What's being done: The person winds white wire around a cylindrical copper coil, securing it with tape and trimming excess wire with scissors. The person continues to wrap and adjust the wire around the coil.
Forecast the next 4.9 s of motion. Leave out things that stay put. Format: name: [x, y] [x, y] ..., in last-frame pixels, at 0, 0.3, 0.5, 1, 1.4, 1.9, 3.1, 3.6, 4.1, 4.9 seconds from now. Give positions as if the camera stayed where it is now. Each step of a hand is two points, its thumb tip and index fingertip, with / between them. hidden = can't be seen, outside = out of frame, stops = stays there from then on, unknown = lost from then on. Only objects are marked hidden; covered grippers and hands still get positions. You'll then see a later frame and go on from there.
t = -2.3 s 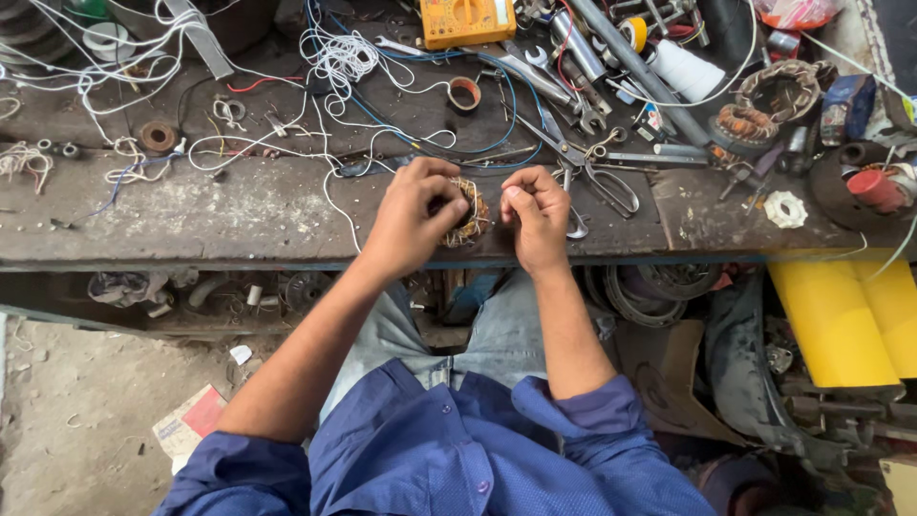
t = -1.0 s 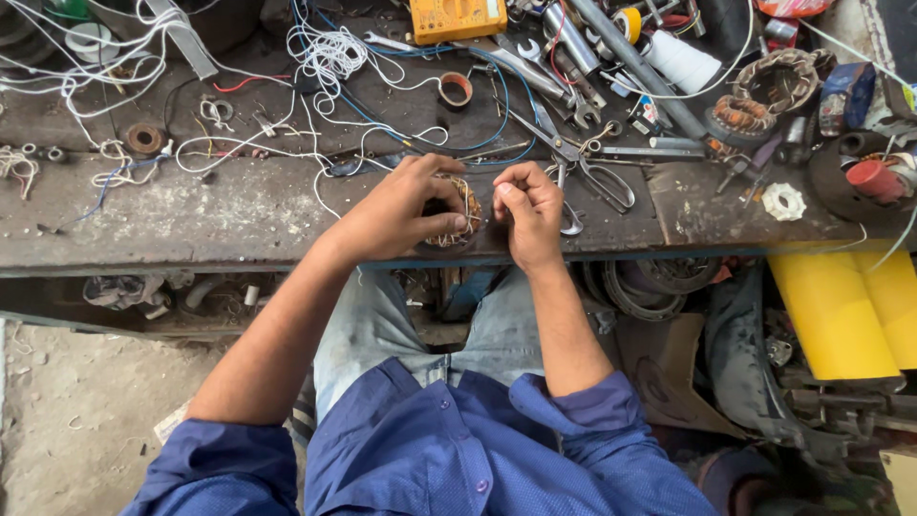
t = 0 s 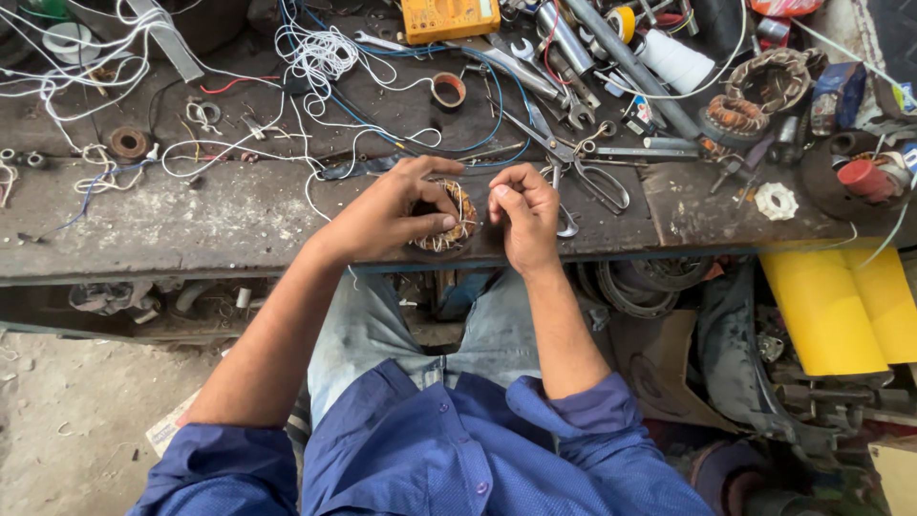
left hand: [450, 229]/[451, 220] [434, 222]/[423, 229] [439, 239]/[426, 229] [402, 252]/[393, 256] [369, 214]/[358, 185] [440, 270]/[422, 172] [446, 267]/[425, 172] [448, 266]/[427, 172] [455, 271]/[431, 170] [458, 265]/[428, 174]
right hand: [500, 186]/[496, 185] [500, 185]/[497, 185] [500, 186]/[497, 185] [499, 190]/[496, 189] [469, 229]/[478, 217] [465, 238]/[473, 234] [477, 229]/[483, 228] [477, 236]/[483, 231] [478, 235]/[486, 237] [488, 234]/[488, 230]

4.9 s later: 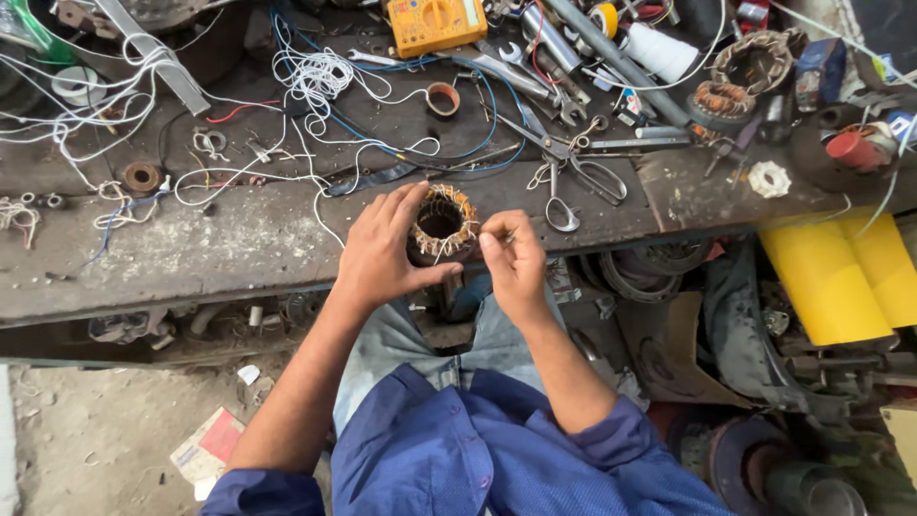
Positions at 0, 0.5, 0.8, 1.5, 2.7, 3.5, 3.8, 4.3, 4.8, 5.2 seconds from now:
copper wire coil (stator ring) laced with white thread: [441, 222] [439, 221] [441, 215] [443, 218] [437, 214] [434, 206] [434, 205] [434, 201] stops
large metal scissors: [559, 151] [559, 151] [559, 151] [553, 158] [622, 291] [507, 304] [507, 305] [508, 307] [509, 300] [489, 289]
left hand: [457, 268]/[422, 182] [447, 254]/[441, 230] [466, 237]/[449, 229] [454, 248]/[436, 185] [449, 244]/[430, 180] [444, 232]/[426, 182] [442, 231]/[424, 182] [440, 226]/[417, 178] [440, 227]/[416, 178] [434, 217]/[407, 173]
right hand: [483, 236]/[484, 231] [490, 231]/[486, 229] [517, 230]/[516, 226] [547, 208]/[577, 177] [594, 304]/[623, 300] [585, 357]/[538, 340] [584, 357]/[535, 340] [590, 354]/[530, 340] [593, 344]/[527, 330] [529, 355]/[513, 321]

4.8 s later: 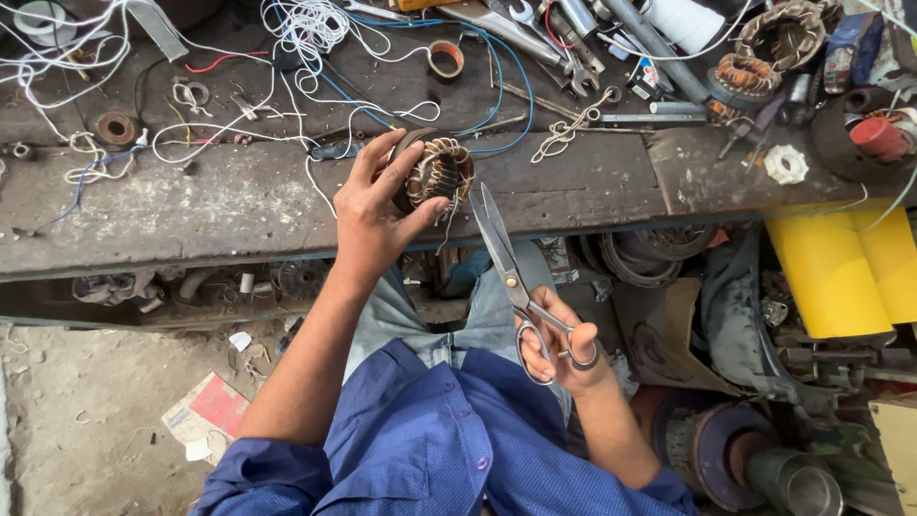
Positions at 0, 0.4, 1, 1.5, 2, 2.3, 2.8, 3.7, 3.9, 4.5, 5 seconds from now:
copper wire coil (stator ring) laced with white thread: [438, 172] [433, 167] [426, 168] [430, 192] [436, 192] [434, 194] [427, 196] [443, 202] stops
large metal scissors: [513, 282] [492, 269] [498, 286] [524, 286] [514, 295] [533, 292] [508, 304] [503, 304] [499, 301] [507, 297] [512, 282]
left hand: [443, 200]/[418, 146] [437, 189]/[408, 139] [419, 176]/[399, 136] [415, 179]/[409, 159] [431, 179]/[417, 159] [434, 192]/[418, 169] [455, 231]/[411, 149] [461, 236]/[428, 181] stops
right hand: [599, 333]/[530, 313] [530, 340]/[516, 302] [475, 361]/[513, 311] [500, 331]/[542, 299] [497, 341]/[532, 309] [510, 325]/[536, 323] [532, 386]/[534, 339] [573, 363]/[528, 347] [565, 360]/[525, 340] [561, 361]/[535, 337] [519, 362]/[538, 320]

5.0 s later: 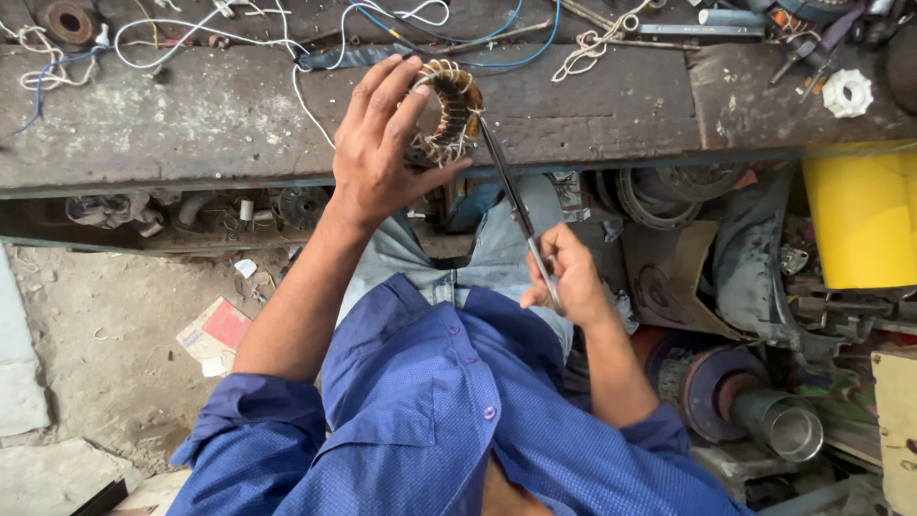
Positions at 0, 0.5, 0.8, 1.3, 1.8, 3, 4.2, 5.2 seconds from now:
copper wire coil (stator ring) laced with white thread: [444, 112] [427, 108] [424, 107] [426, 108] [431, 109] [441, 112] [432, 107] [425, 102]
large metal scissors: [521, 218] [520, 206] [561, 200] [514, 233] [512, 232] [610, 30] [606, 34] [614, 30]
left hand: [462, 156]/[424, 86] [452, 148]/[407, 74] [451, 148]/[402, 77] [427, 122]/[416, 112] [440, 115]/[435, 103] [461, 119]/[458, 100] [438, 105]/[424, 107] [461, 108]/[455, 105]
right hand: [522, 304]/[546, 260] [507, 292]/[556, 248] [548, 293]/[559, 249] [521, 319]/[532, 270] [509, 315]/[526, 273] [577, 111]/[612, 90] [582, 101]/[605, 95] [581, 94]/[607, 94]

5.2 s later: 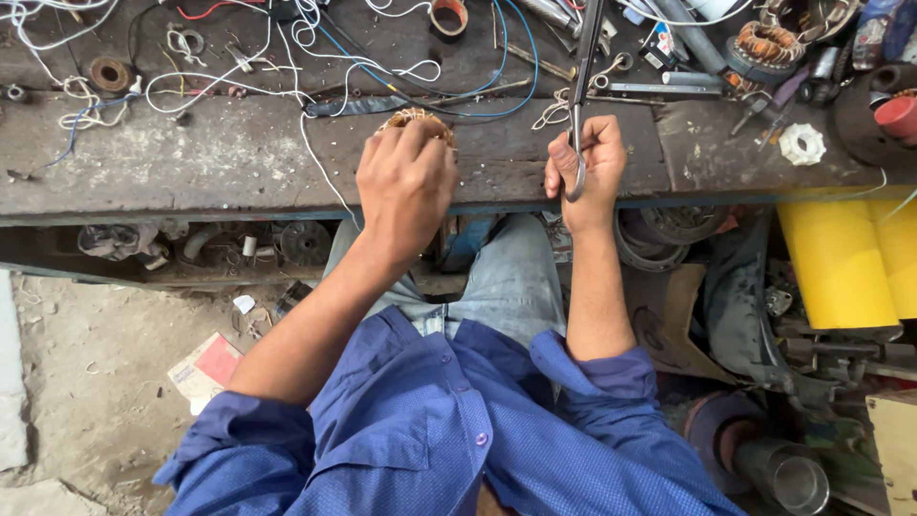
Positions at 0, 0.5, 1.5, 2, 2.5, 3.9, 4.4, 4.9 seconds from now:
large metal scissors: [580, 89] [579, 86] [578, 91] [578, 89] [579, 89] [574, 88] [573, 89] [544, 191]
left hand: [449, 153]/[443, 150] [449, 164]/[445, 157] [434, 155]/[435, 145] [437, 153]/[433, 140] [431, 167]/[432, 154] [429, 164]/[430, 151] [429, 154]/[420, 145] [439, 198]/[412, 101]
right hand: [555, 141]/[579, 142] [552, 140]/[578, 141] [553, 141]/[579, 143] [552, 143]/[578, 146] [552, 143]/[579, 145] [548, 146]/[576, 145] [548, 147]/[575, 147] [546, 280]/[542, 242]

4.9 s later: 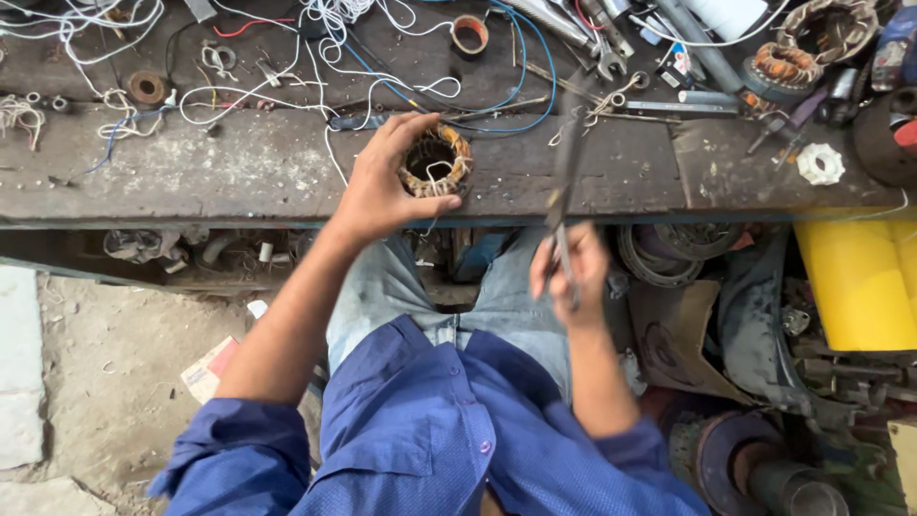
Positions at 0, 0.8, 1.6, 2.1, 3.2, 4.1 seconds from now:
copper wire coil (stator ring) laced with white thread: [434, 161] [420, 173] [422, 169] stops
large metal scissors: [560, 201] [484, 285] [482, 265] [498, 262] stops
left hand: [458, 205]/[434, 111] [447, 201]/[399, 128] [452, 197]/[400, 125] [456, 197]/[414, 116] [448, 206]/[407, 115] [447, 207]/[406, 117]
right hand: [562, 287]/[557, 250] [567, 345]/[508, 325] [532, 339]/[508, 302] [505, 338]/[519, 298] [587, 306]/[497, 291] [549, 330]/[521, 303]

